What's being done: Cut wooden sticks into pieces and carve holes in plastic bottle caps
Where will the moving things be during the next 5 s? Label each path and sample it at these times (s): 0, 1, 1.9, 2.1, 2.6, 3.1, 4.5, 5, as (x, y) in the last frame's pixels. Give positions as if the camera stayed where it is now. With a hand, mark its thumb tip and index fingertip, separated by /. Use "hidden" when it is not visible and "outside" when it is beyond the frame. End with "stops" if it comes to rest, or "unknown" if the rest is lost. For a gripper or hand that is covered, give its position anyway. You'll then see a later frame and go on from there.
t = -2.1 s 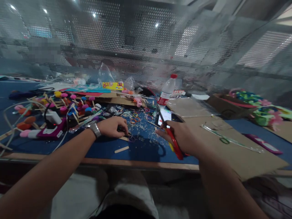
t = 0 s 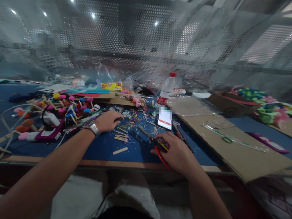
left hand: (119, 120)/(122, 121) (116, 119)/(121, 120) (114, 122)/(120, 123) (114, 122)/(120, 122) (116, 122)/(121, 124) (121, 128)/(127, 129) (127, 122)/(132, 122) (126, 114)/(130, 113)
right hand: (153, 148)/(154, 140) (149, 151)/(147, 140) (153, 145)/(145, 138) (152, 143)/(146, 139) (150, 138)/(147, 138) (152, 131)/(150, 133) unknown

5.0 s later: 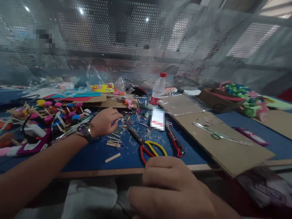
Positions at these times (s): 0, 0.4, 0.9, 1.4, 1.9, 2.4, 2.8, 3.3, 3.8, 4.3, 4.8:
thin wooden stick: (144, 125) (144, 125) (144, 125) (141, 125) (139, 125) (138, 123) (130, 121) (123, 128) stops
left hand: (117, 120)/(121, 118) (116, 123)/(121, 121) (115, 123)/(120, 120) (116, 123)/(121, 122) (117, 124)/(121, 122) (117, 124)/(121, 122) (120, 125)/(123, 120) (120, 127)/(118, 129) (117, 125)/(115, 128) (119, 124)/(117, 127) (120, 127)/(120, 129)
right hand: outside/(126, 210) outside/(118, 211) (144, 120)/(144, 122) (140, 124)/(145, 124) (140, 125)/(144, 125) (138, 123)/(141, 123) (132, 120)/(133, 121) (127, 128)/(128, 128) (128, 126)/(129, 129) (128, 125)/(127, 128) (128, 126)/(126, 128)

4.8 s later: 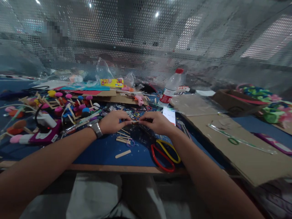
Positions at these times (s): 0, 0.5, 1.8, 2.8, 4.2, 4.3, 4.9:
red and yellow scissors: (156, 146) (156, 146) (155, 146) (169, 151) (153, 148) (153, 148) (151, 145)
thin wooden stick: (135, 122) (135, 120) (138, 126) (139, 115) (144, 123) stops
left hand: (132, 122)/(131, 124) (132, 121)/(130, 122) (132, 128)/(129, 130) (131, 117)/(127, 123) (136, 126)/(130, 130) stops
right hand: (139, 122)/(137, 124) (139, 120)/(139, 121) (161, 153)/(155, 146) (170, 164)/(164, 162) (146, 154)/(146, 138) (143, 154)/(143, 140) (141, 154)/(143, 143)

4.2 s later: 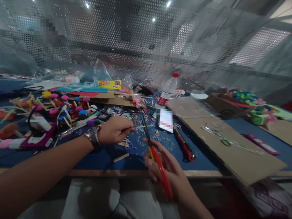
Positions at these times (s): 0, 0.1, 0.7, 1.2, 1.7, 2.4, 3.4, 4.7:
red and yellow scissors: (152, 152) (152, 152) (150, 149) (150, 150) (149, 149) (149, 151) (157, 139) (155, 141)
thin wooden stick: (143, 127) (143, 128) (141, 127) (142, 129) (141, 127) (140, 128) (132, 112) (141, 129)
left hand: (135, 129)/(129, 134) (135, 130)/(129, 135) (135, 128)/(128, 133) (136, 131)/(128, 136) (136, 131)/(133, 131) (137, 130)/(131, 135) (127, 116)/(129, 121) (137, 130)/(134, 132)
right hand: (146, 158)/(145, 141) (143, 158)/(142, 144) (141, 158)/(142, 147) (138, 156)/(141, 147) (142, 161)/(141, 147) (143, 169)/(143, 151) (159, 148)/(154, 135) (157, 146)/(153, 135)

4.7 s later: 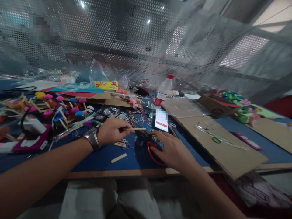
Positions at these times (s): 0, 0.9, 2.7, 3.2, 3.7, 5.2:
thin wooden stick: (138, 129) (137, 136) hidden hidden hidden (117, 134)
clear bag with yellow label: (105, 83) (105, 83) (105, 83) (99, 87) (94, 90) (94, 83)
left hand: (134, 131)/(131, 133) (133, 135)/(132, 136) (128, 140)/(126, 141) (129, 141)/(126, 142) (128, 140)/(126, 141) (106, 98)/(111, 113)
right hand: (153, 145)/(150, 135) (143, 137)/(140, 133) (101, 91)/(101, 88) unknown

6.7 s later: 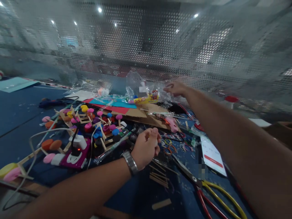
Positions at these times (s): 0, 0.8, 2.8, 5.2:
clear bag of bottle caps: (157, 93) (140, 95) (138, 107) (141, 108)
left hand: (163, 126)/(159, 138) (162, 126)/(160, 140) (162, 126)/(160, 140) (154, 127)/(145, 118)
right hand: (164, 87)/(165, 86) (131, 102)/(131, 100) (131, 107)/(126, 104) (139, 116)/(136, 113)

